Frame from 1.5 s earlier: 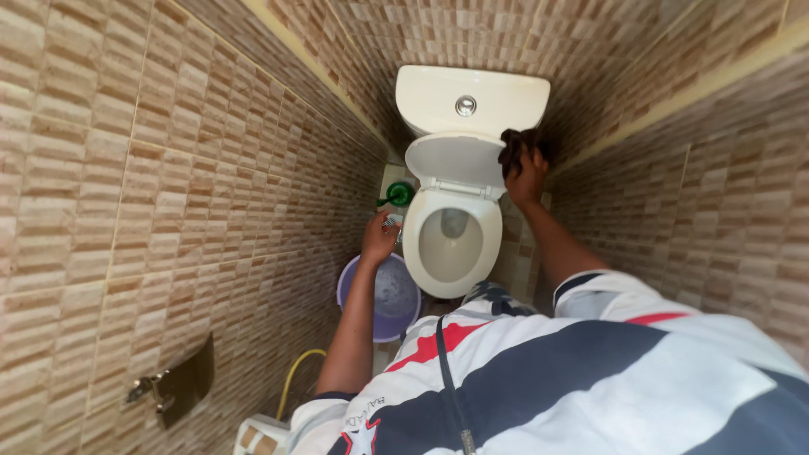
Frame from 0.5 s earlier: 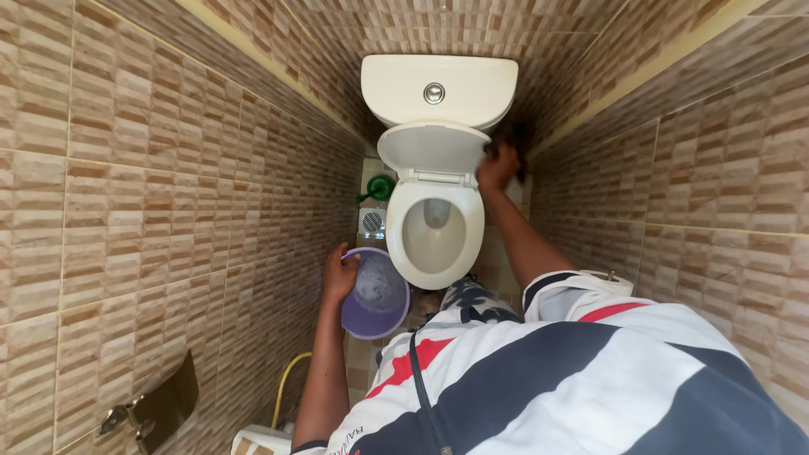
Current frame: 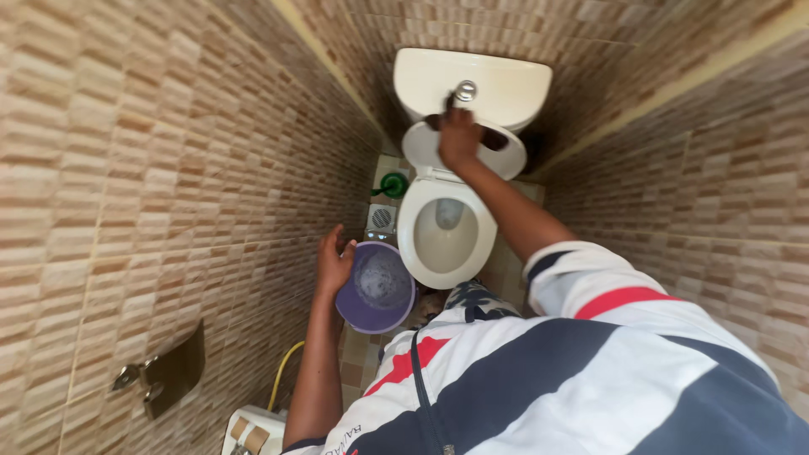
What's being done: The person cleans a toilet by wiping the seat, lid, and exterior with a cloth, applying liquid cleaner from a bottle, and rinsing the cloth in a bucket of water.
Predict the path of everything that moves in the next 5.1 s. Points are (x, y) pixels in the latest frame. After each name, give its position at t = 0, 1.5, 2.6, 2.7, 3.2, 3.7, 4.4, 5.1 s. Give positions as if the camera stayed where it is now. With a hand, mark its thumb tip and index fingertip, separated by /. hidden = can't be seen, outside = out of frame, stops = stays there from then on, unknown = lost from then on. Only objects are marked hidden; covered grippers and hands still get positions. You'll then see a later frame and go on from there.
dark brown cloth: (465, 126) (422, 137) (433, 162) (430, 156) (422, 151) (492, 155) (494, 180) (458, 185)
left hand: (351, 240)/(338, 223) (380, 192)/(369, 168) (373, 232)/(360, 211) (374, 232)/(361, 211) (382, 236)/(369, 217) (386, 236)/(373, 218) (395, 242)/(386, 226) (382, 269)/(374, 257)
right hand: (450, 135)/(448, 123) (407, 145)/(409, 133) (423, 175)/(418, 165) (417, 167)/(411, 159) (439, 137)/(445, 140) (520, 147)/(523, 147) (488, 177)/(512, 179) (446, 188)/(450, 181)

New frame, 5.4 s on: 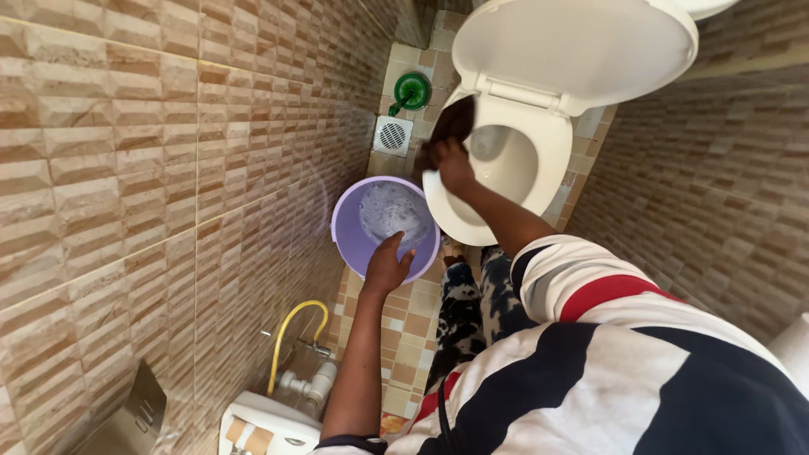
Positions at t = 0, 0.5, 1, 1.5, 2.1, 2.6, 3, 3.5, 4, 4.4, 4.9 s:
dark brown cloth: (449, 129) (474, 217) (526, 149) (498, 237) (455, 252) (421, 253) (438, 240) (454, 239) (544, 26) (650, 0) (604, 3)
white toilet seat: (498, 171) (498, 171) (498, 171) (498, 171) (499, 187) (504, 183) (538, 155) (570, 64) (598, 66) stops
left hand: (413, 251)/(401, 232) (412, 258)/(401, 237) (443, 247)/(433, 225) (448, 256)/(438, 230) (456, 276)/(450, 249) (431, 267)/(414, 248) (440, 249)/(424, 234) (457, 243)/(439, 226) (552, 62)/(525, 18) (672, 73)/(710, 30) (608, 48)/outside
right hand: (444, 167)/(435, 155) (494, 243)/(490, 237) (545, 158)/(547, 146) (493, 247)/(501, 225) (507, 234)/(505, 240) (527, 238)/(522, 243) (605, 188)/(594, 204) (654, 79)/(667, 67) (557, 249)/(553, 240) (592, 251)/(587, 238) (590, 257)/(584, 252)

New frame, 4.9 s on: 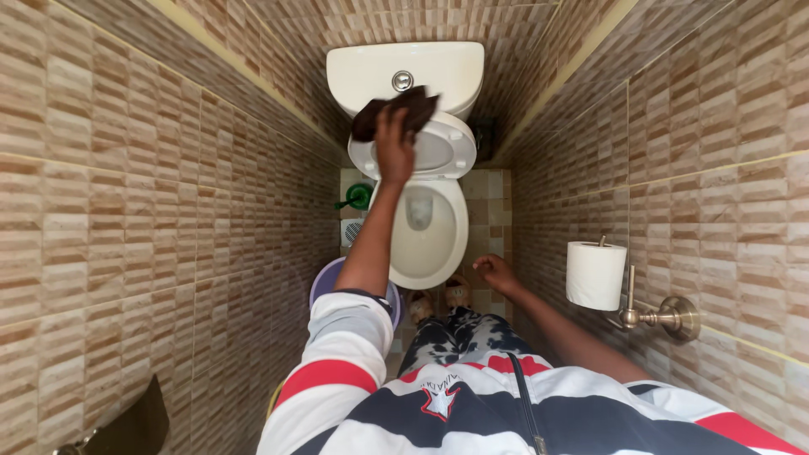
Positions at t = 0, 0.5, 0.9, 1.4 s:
dark brown cloth: (394, 114) (353, 108) (362, 153) (362, 109)
left hand: (408, 132)/(404, 109) (347, 121)/(335, 117) (335, 149)/(345, 143) (379, 117)/(370, 100)
right hand: (474, 261)/(472, 261) (472, 277)/(471, 273) (459, 289)/(458, 283) (437, 295)/(432, 288)

